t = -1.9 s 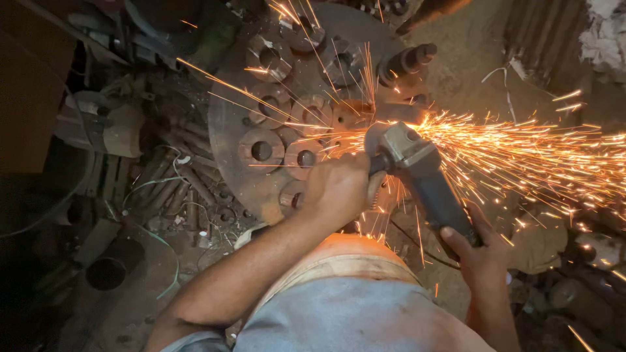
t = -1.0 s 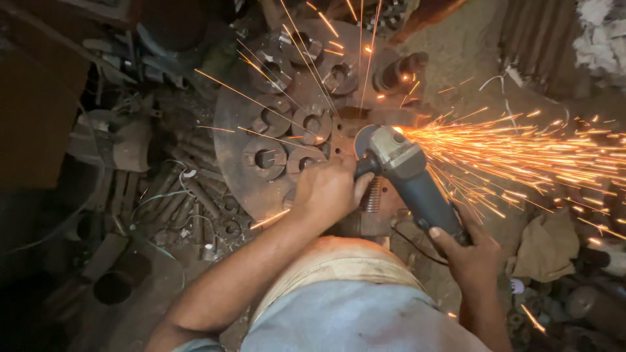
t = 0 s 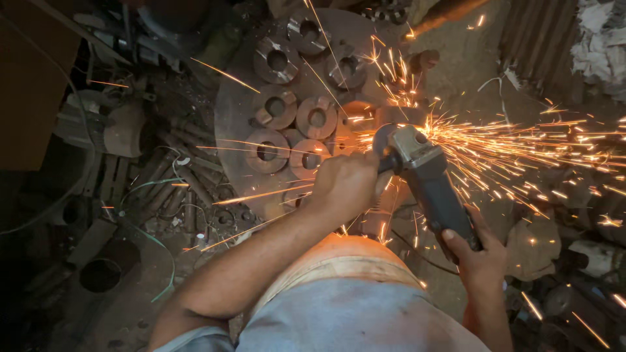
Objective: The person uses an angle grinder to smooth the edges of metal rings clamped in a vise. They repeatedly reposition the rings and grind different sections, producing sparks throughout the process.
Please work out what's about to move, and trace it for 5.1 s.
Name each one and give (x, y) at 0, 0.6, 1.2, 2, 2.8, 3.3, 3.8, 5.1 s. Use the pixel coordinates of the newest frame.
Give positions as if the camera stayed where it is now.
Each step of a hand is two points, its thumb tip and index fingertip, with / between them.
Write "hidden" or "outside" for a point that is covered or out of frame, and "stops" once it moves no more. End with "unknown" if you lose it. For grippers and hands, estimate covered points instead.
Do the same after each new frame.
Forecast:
blue angle grinder: (428, 182) (440, 189) (432, 186) (440, 183) (443, 182) (449, 183) (432, 182) (441, 184)
left hand: (388, 176)/(369, 168) (397, 179)/(379, 165) (387, 177)/(367, 170) (385, 181)/(381, 175) (383, 183)/(380, 174) (390, 180)/(382, 168) (387, 177)/(367, 173) (394, 182)/(375, 177)
right hand: (446, 233)/(465, 209) (450, 237)/(476, 217) (450, 235)/(471, 210) (471, 241)/(488, 216) (474, 239)/(488, 211) (470, 231)/(487, 207) (454, 233)/(476, 209) (463, 238)/(486, 211)

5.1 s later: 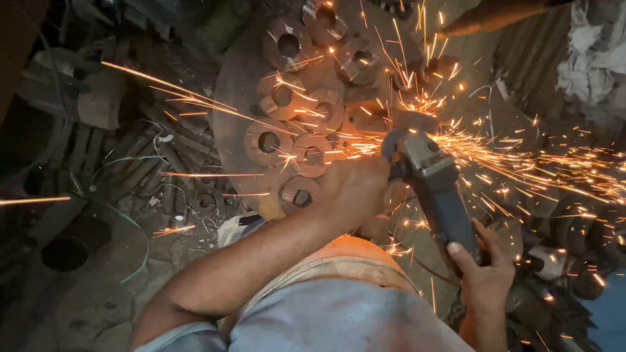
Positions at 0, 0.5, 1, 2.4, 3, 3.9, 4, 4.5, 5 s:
blue angle grinder: (439, 192) (438, 191) (428, 187) (450, 202) (454, 208) (446, 203) (434, 202) (438, 201) (437, 208)
left hand: (397, 187)/(378, 180) (385, 190)/(377, 174) (390, 186)/(369, 176) (390, 188)/(394, 181) (418, 191)/(400, 178) (413, 189)/(395, 176) (401, 194)/(378, 178) (405, 194)/(381, 179) (397, 199)/(376, 187)
right hand: (452, 245)/(476, 220) (450, 244)/(473, 219) (447, 245)/(468, 221) (458, 251)/(481, 232) (456, 255)/(484, 246) (447, 256)/(472, 240) (437, 257)/(460, 241) (439, 258)/(461, 240) (441, 260)/(467, 248)

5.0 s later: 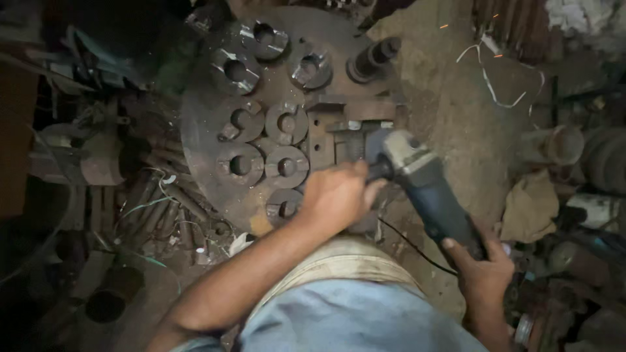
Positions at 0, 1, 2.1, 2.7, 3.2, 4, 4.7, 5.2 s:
blue angle grinder: (427, 187) (420, 174) (414, 171) (402, 171) (413, 170) (409, 171) (411, 173) (416, 172)
left hand: (381, 187)/(359, 181) (375, 174)/(353, 168) (370, 173)/(353, 167) (360, 173)/(337, 167) (367, 172)/(348, 166) (363, 173)/(344, 168) (365, 173)/(348, 171) (369, 172)/(349, 162)
right hand: (447, 237)/(472, 218) (448, 221)/(468, 193) (440, 217)/(458, 194) (428, 217)/(450, 192) (441, 216)/(460, 192) (438, 218)/(455, 195) stops

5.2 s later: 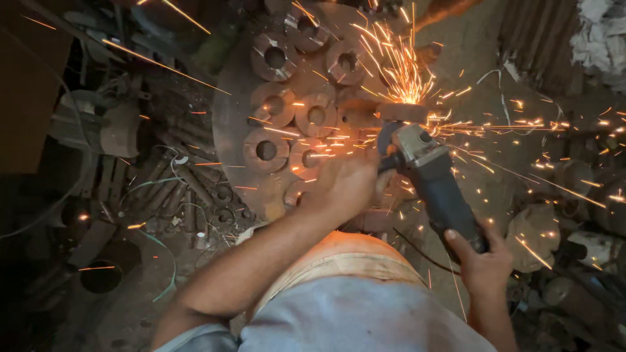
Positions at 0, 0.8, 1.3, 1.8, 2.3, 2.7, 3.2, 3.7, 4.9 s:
blue angle grinder: (434, 182) (444, 186) (433, 179) (430, 175) (426, 171) (435, 177) (442, 179) (446, 175) (443, 179)
left hand: (390, 174)/(370, 162) (402, 175)/(381, 164) (391, 171)/(372, 167) (388, 172)/(366, 162) (380, 175)/(359, 168) (398, 169)/(379, 165) stops
right hand: (446, 230)/(468, 214) (458, 231)/(483, 220) (448, 225)/(471, 207) (449, 223)/(471, 203) (450, 222)/(465, 200) (460, 226)/(475, 205) (460, 223)/(483, 209) (465, 222)/(483, 203) (458, 228)/(478, 210)

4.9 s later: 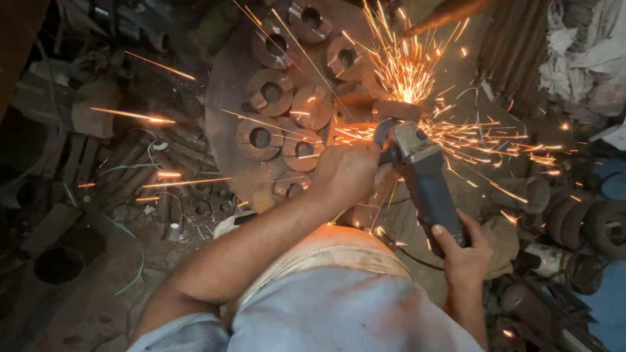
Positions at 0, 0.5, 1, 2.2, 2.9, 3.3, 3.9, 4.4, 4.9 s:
blue angle grinder: (427, 180) (421, 179) (420, 178) (432, 180) (452, 194) (456, 201) (481, 213) (430, 152) (448, 91)
left hand: (387, 170)/(370, 160) (383, 168)/(361, 160) (379, 166)/(363, 157) (393, 166)/(374, 157) (415, 176)/(393, 169) (405, 191)/(384, 191) (391, 223)/(377, 205) (256, 306)/(237, 303) (239, 327)/(225, 332)
right hand: (437, 229)/(456, 212) (429, 224)/(455, 214) (427, 222)/(447, 206) (437, 217)/(454, 202) (457, 238)/(460, 205) (468, 231)/(458, 190) (479, 241)/(456, 204) (403, 170)/(429, 134) (424, 116)/(437, 92)

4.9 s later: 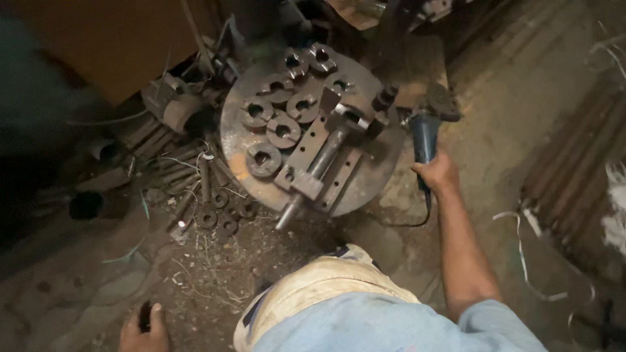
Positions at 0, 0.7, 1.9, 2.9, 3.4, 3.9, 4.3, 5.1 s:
blue angle grinder: (424, 135) (379, 79) (381, 88) hidden (385, 102) stops
stepped metal shaft: (384, 99) (384, 99) (392, 163) hidden hidden (374, 173) stops
left hand: (159, 297)/(145, 298) (291, 268)/(275, 263) (400, 159)/(384, 163) (365, 135)/(364, 133) (370, 143)/(363, 127) (324, 199)/(305, 190) (312, 211)/(293, 201) (310, 213)/(300, 201)
right hand: (410, 165)/(427, 150) (381, 113)/(377, 71) (372, 129)/(376, 83) unknown

